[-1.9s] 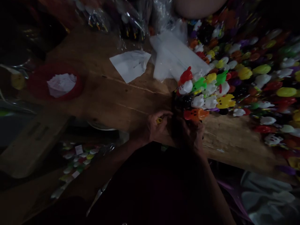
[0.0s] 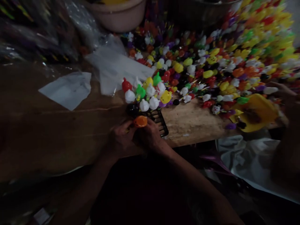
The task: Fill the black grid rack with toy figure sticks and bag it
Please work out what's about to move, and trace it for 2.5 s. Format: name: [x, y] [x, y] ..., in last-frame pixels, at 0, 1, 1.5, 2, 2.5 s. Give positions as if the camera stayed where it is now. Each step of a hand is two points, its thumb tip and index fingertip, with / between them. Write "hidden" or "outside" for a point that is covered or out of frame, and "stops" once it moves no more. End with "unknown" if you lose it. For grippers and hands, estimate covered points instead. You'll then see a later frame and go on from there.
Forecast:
white figure stick with green collar: hidden [185, 89] [168, 126] [172, 117] [159, 111]
small yellow plastic piece: hidden hidden [163, 140] [140, 153] hidden
left hand: [139, 122]/[137, 122] [138, 122]/[132, 126] [177, 134]/[172, 115] [156, 142]/[154, 129] [139, 139]/[143, 133]
right hand: [140, 126]/[136, 128] [193, 87]/[191, 87] [174, 136]/[172, 135] [167, 129]/[165, 127] [151, 118]/[150, 120]

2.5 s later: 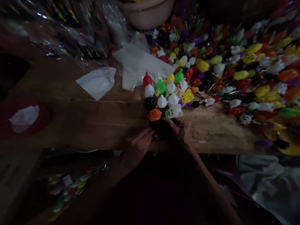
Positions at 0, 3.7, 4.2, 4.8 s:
white figure stick with green collar: [174, 112] hidden hidden [165, 112]
right hand: [165, 118]/[164, 120] [223, 121]/[230, 119] [224, 119]/[232, 117] [230, 115]/[233, 110]

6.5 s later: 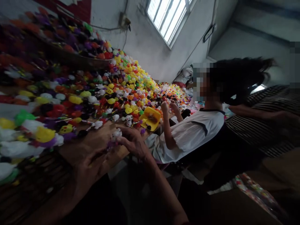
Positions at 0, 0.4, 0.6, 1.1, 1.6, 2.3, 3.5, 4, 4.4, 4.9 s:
black grid rack: [30, 181] [30, 181] [30, 181] [30, 181] [30, 181] [30, 181] [29, 179] [18, 185] [22, 183] [22, 183]
white figure stick with purple collar: [116, 135] [72, 154] [41, 168] [52, 156] [28, 155] [17, 157] stops
red figure stick with orange collar: hidden [107, 141] [107, 141] [107, 141] [107, 141] [121, 143] hidden hidden hidden hidden
small yellow plastic piece: hidden [46, 193] outside hidden outside outside hidden outside outside outside
left hand: [105, 154]/[105, 153] [65, 174]/[72, 168] [41, 200]/[48, 193] outside outside [28, 192]/[42, 177] outside outside outside outside
right hand: [111, 142]/[111, 137] [57, 178]/[55, 173] [35, 192]/[33, 192] [38, 170]/[43, 166] [26, 168]/[27, 168] [103, 139]/[101, 135] unknown

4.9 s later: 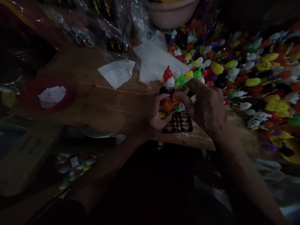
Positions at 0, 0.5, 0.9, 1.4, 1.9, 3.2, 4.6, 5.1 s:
black grid rack: [177, 120] [177, 121] [181, 121] [181, 121] [181, 121] [176, 122] [183, 123] [183, 123]
red figure stick with orange collar: [176, 98] [188, 93] [232, 101] [228, 128] [228, 124] [211, 107] [207, 108] [207, 108]
yellow figure stick with black collar: hidden hidden hidden hidden hidden hidden [273, 98] [231, 108]
small yellow plastic piece: [161, 115] [160, 115] [173, 138] [187, 136] [197, 134] hidden hidden [204, 137]
left hand: [172, 111]/[169, 96] [171, 109]/[173, 96] [187, 131]/[193, 123] [227, 134]/[214, 129] [215, 138]/[210, 125] [176, 131]/[184, 132] [212, 135]/[219, 132] [208, 134]/[215, 132]
right hand: [172, 91]/[179, 95] [194, 74]/[202, 78] [248, 115]/[242, 121] [215, 140]/[216, 132] [210, 136]/[204, 132] [194, 115]/[189, 117] [273, 105]/[275, 99] [247, 109]/[241, 108]

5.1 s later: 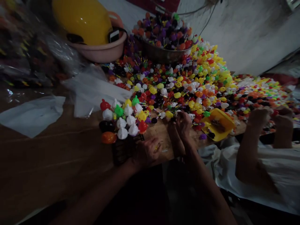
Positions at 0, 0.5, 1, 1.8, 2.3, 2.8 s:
white figure stick with green collar: hidden hidden hidden hidden [172, 134] [228, 134]
small yellow plastic piece: [156, 149] hidden hidden [153, 147] [66, 165] hidden
left hand: [158, 145]/[163, 141] [155, 146]/[163, 142] [156, 144]/[161, 142] [159, 144]/[161, 130] [78, 146]/[79, 139] unknown
right hand: [178, 114]/[175, 114] [163, 105]/[168, 105] unknown

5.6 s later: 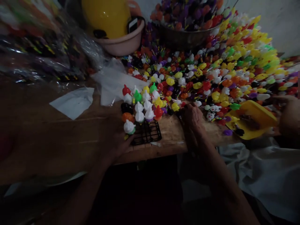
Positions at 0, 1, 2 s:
black grid rack: [145, 130] [146, 131] [137, 131]
left hand: [133, 134]/[131, 134] [135, 135]/[131, 130] [118, 128]/[122, 124]
right hand: [184, 109]/[183, 109] [149, 132]/[150, 134] unknown

